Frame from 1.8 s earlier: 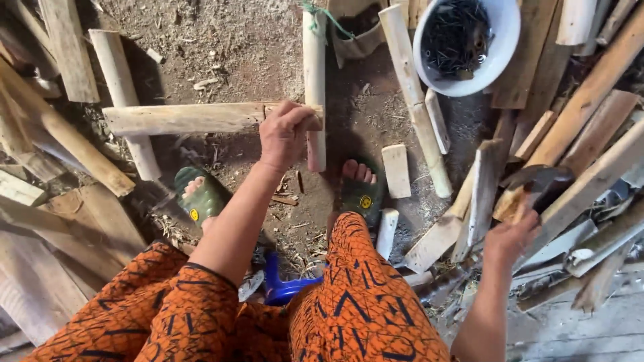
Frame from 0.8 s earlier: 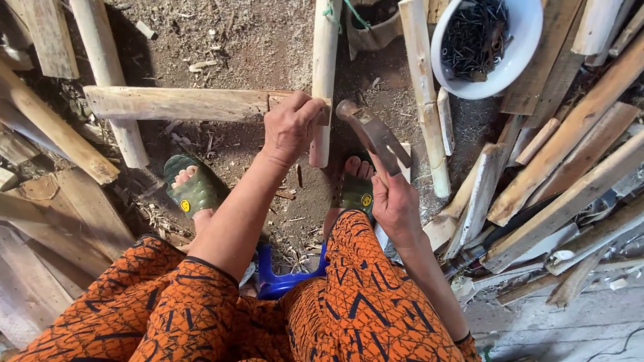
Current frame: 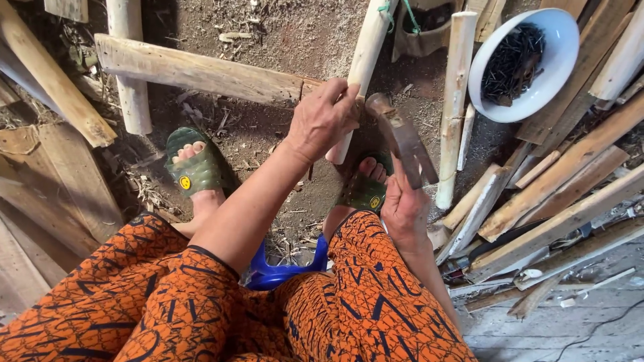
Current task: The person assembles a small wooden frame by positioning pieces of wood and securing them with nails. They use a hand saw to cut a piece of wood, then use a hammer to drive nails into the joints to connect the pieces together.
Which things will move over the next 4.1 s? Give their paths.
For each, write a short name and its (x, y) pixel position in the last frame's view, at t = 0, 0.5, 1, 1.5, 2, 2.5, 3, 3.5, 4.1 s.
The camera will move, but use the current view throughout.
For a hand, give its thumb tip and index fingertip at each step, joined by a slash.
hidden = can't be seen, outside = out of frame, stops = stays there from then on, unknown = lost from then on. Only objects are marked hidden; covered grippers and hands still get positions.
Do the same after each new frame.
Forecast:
claw hammer: (402, 149) (400, 149) (380, 142) (377, 145) (394, 144) (389, 150) (407, 129) (417, 111) (406, 132)
left hand: (352, 121)/(354, 89) (346, 119)/(345, 94) (346, 118)/(346, 96) (344, 120)/(347, 95) (343, 122)/(345, 96) (359, 123)/(354, 83) (362, 122)/(355, 79) (354, 112)/(349, 78) (359, 104)/(357, 95)
right hand: (395, 179)/(393, 156) (392, 179)/(399, 160) (381, 175)/(387, 151) (387, 179)/(385, 151) (392, 165)/(389, 154) (382, 179)/(385, 169) (406, 154)/(404, 150) (347, 94)/(359, 99) (405, 152)/(412, 139)

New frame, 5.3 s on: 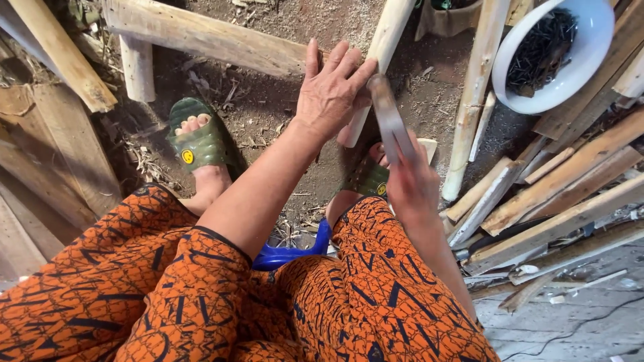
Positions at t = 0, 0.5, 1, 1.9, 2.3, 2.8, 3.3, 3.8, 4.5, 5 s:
claw hammer: (392, 126) (414, 144) (400, 127) (394, 146) (450, 195) (440, 202) (435, 217) (458, 145) (417, 115) (408, 121)
flat wooden plank: (238, 45) (239, 48) (242, 45) (242, 46) (244, 49) (245, 50) (243, 52) (245, 53) (246, 62) (242, 67)
left hand: (371, 100)/(374, 63) (370, 103)/(374, 61) (371, 102)/(377, 64) (368, 97)/(375, 63) (371, 103)/(377, 62) (369, 100)/(377, 61) (369, 105)/(375, 64) (375, 105)/(359, 76) stops
right hand: (400, 162)/(394, 146) (407, 163)/(401, 167) (404, 163)/(396, 142) (398, 151)/(401, 128) (427, 182)/(426, 186) (423, 195)/(414, 175) (426, 167)/(426, 159) (436, 169)/(436, 164) (405, 149)/(407, 129) (403, 143)/(406, 133)

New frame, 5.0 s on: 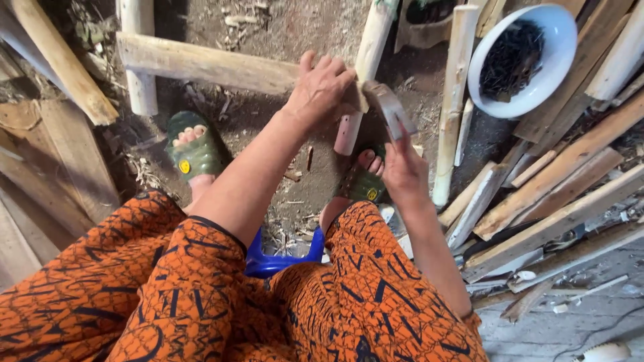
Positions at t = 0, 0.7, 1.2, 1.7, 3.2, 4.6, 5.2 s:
claw hammer: (392, 116) (446, 177) (467, 164) (473, 191) stops
flat wooden plank: (240, 71) (246, 68) (247, 68) (250, 63) (247, 70) (256, 64) (256, 69)
short pale round log: (368, 62) (368, 62) (368, 62) (368, 62) (353, 64) (367, 58) (367, 58)
left hand: (358, 105)/(355, 79) (359, 106)/(356, 75) (378, 94)/(357, 54) (373, 103)/(357, 34) (331, 113)/(341, 73) (333, 81)/(340, 64) (394, 145)/(401, 132)
right hand: (393, 141)/(396, 132) (414, 182)/(415, 198) (434, 178)/(436, 177) (407, 133)/(409, 111) (341, 155)/(349, 152) (494, 72)/(501, 62) (452, 133)/(441, 135)

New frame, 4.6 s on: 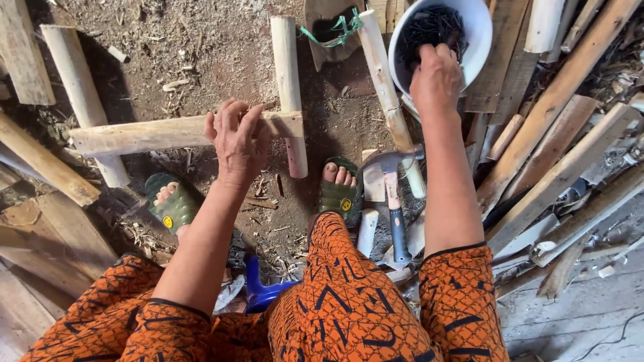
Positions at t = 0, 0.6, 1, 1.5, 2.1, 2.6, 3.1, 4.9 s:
claw hammer: (392, 191) (392, 191) (392, 191) (394, 187) (387, 187) (295, 166) (311, 174) (333, 213)
left hand: (264, 124)/(264, 109) (326, 168)/(330, 155) (299, 173)/(302, 169) (297, 134)/(296, 136) (300, 133)/(297, 134) (291, 130)/(289, 138) (288, 136)/(278, 101) (286, 134)/(278, 106)
right hand: (421, 70)/(424, 58) (371, 145)/(362, 149) (333, 189)/(331, 169) (389, 202)/(406, 184) (380, 206)/(374, 191) (335, 187)/(327, 165) (345, 193)/(339, 176) (329, 201)/(331, 194)

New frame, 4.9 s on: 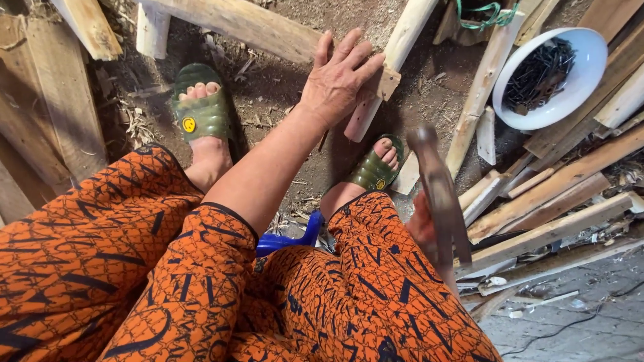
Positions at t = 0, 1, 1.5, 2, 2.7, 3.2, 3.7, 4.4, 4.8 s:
claw hammer: (441, 196) (441, 229) (409, 173) (393, 132) (466, 158) (420, 120) (443, 223) hidden hidden
flat wooden plank: (267, 30) (260, 31) (262, 31) (264, 31) (265, 34) (264, 34) (282, 32) (301, 65) (275, 18)
short pale round log: (397, 50) (397, 50) (397, 50) (397, 50) (397, 50) (403, 54) (428, 3) (443, 17) outside
short pale round log: (153, 28) (153, 28) (153, 28) (153, 28) (153, 28) (153, 28) (153, 28) (153, 28) outside
left hand: (368, 89)/(381, 57) (369, 92)/(381, 57) (370, 90)/(383, 56) (369, 90)/(381, 59) (381, 97)/(380, 62) (376, 100)/(384, 48) (372, 34)/outside (73, 61)/outside (162, 4)/outside
right hand: (403, 178)/(404, 172) (406, 159)/(388, 162) (434, 165)/(437, 149) (400, 166)/(400, 151) (437, 181)/(459, 152) (404, 150)/(423, 122) (423, 234)/(428, 232) (466, 195)/(471, 166) (393, 49)/outside

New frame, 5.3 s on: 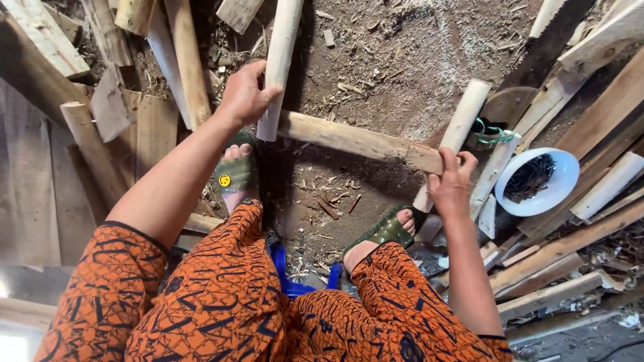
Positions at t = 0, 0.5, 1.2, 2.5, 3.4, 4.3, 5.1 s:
flat wooden plank: (362, 142) (342, 113) (347, 116) (348, 118) (348, 118) (357, 121) (348, 117)
short pale round log: (450, 146) (446, 126) (447, 134) (445, 128) (446, 138) (446, 130) (446, 130)
short pale round log: (279, 62) (276, 62) (279, 62) (277, 61) (282, 74) (274, 69) (274, 75)
left hand: (281, 89)/(276, 74) (268, 100)/(265, 92) (282, 120)/(259, 67) (268, 137)/(257, 96) (269, 99)/(251, 60) (276, 131)/(250, 74) (266, 127)/(254, 75)
right hand: (432, 174)/(438, 151) (427, 160)/(436, 137) (432, 165)/(460, 136) (372, 132)/(365, 113) (427, 190)/(458, 166) (411, 172)/(447, 153) (415, 153)/(414, 132)

